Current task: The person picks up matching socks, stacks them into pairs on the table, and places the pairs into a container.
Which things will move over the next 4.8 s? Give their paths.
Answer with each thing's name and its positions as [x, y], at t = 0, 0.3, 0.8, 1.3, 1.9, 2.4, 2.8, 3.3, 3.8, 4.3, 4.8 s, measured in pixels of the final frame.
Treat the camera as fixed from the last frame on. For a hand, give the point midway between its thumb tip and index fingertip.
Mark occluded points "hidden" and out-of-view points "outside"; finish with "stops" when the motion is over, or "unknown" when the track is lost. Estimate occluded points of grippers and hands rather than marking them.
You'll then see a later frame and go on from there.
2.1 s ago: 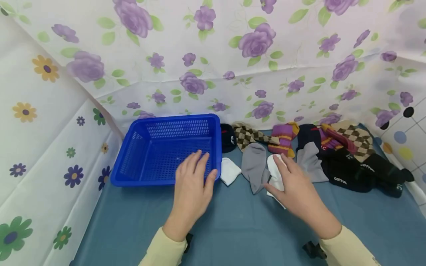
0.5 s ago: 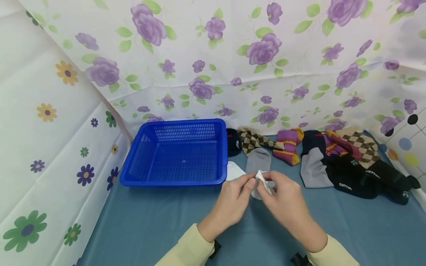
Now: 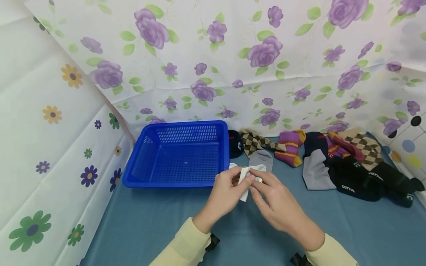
white ankle sock: [248, 180] [248, 176] [241, 184] [244, 202] [250, 213] [257, 212] [258, 213] [259, 212] [254, 213] stops
left hand: [249, 173] [244, 170] [230, 176] [219, 190] [224, 201] [229, 201] [242, 209] [241, 211] [237, 210] [236, 212] [230, 191]
right hand: [245, 183] [250, 173] [249, 182] [256, 191] [263, 201] [269, 199] [259, 189] [265, 188] [265, 209] [266, 210] [255, 190]

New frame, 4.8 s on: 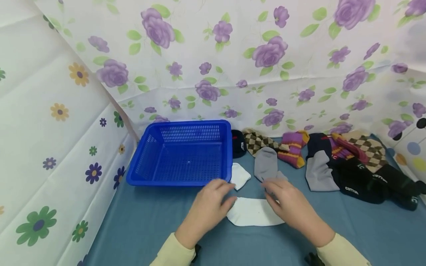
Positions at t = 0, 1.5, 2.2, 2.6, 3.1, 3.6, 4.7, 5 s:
white ankle sock: [240, 176] [236, 175] [250, 178] [249, 176] [252, 184] [254, 178] [256, 171] [256, 169]
left hand: [233, 191] [220, 180] [246, 181] [248, 173] [249, 179] [238, 175] [229, 169] [227, 165]
right hand: [258, 190] [237, 178] [246, 179] [250, 178] [248, 174] [264, 164] [276, 157] [278, 157]

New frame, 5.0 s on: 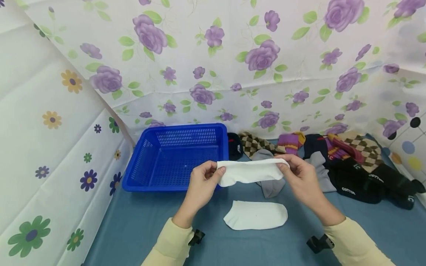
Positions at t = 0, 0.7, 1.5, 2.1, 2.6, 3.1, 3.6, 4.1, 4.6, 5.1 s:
white ankle sock: [252, 172] [251, 173] [257, 186] [258, 212] stops
left hand: [222, 168] [223, 171] [230, 184] [234, 209] [233, 211] [235, 206] [235, 212] [231, 203] [232, 206] [231, 208]
right hand: [273, 160] [274, 169] [274, 183] [274, 207] [273, 211] [273, 206] [273, 217] [274, 205] stops

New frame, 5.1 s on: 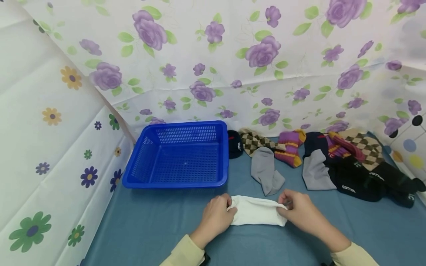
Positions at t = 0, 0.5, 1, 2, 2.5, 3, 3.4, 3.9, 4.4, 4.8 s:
white ankle sock: [257, 211] [249, 198] [211, 176] [175, 146] [178, 147] [177, 152] [176, 154] [180, 158] stops
left hand: [230, 206] [224, 190] [197, 164] [172, 148] [171, 152] [170, 157] [169, 159] [170, 146] [189, 124] [222, 140]
right hand: [274, 204] [266, 184] [247, 166] [200, 148] [202, 152] [201, 157] [201, 159] [200, 149] [211, 125] [233, 145]

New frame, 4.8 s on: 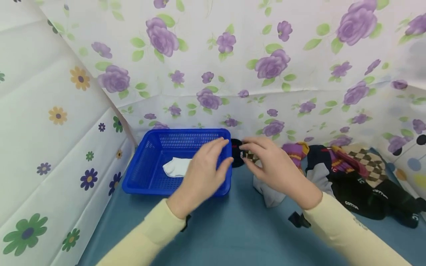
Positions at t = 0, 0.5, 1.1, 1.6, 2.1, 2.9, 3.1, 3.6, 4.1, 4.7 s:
gray sock: [268, 192] [268, 192] [265, 173] [263, 177] [261, 178] [259, 179] [261, 183] [257, 177] [261, 181] [267, 180]
left hand: [228, 149] [255, 185] [251, 197] [253, 195] [257, 184] [251, 168] [250, 168] [241, 171] [229, 170] [242, 176]
right hand: [239, 154] [258, 183] [258, 196] [260, 180] [252, 179] [252, 184] [251, 186] [266, 183] [275, 180] [285, 181]

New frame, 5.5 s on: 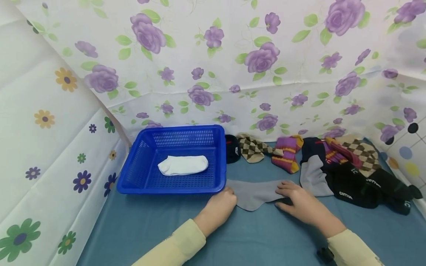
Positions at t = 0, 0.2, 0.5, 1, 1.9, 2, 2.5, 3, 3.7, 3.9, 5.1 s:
gray sock: [255, 194] [256, 193] [257, 193] [259, 193] [266, 195] stops
gray sock: [313, 177] [313, 177] [313, 177] [313, 177] [313, 177] [313, 177] [310, 164] [311, 159] hidden [249, 169] [234, 154]
left hand: [229, 198] [229, 199] [236, 196] [237, 195] [248, 187] [248, 184] [248, 189] [247, 190] [247, 165] [251, 163] [242, 164]
right hand: [272, 195] [271, 197] [272, 189] [275, 192] [289, 178] [292, 178] [297, 183] [299, 169] [265, 166] [256, 172] [251, 171]

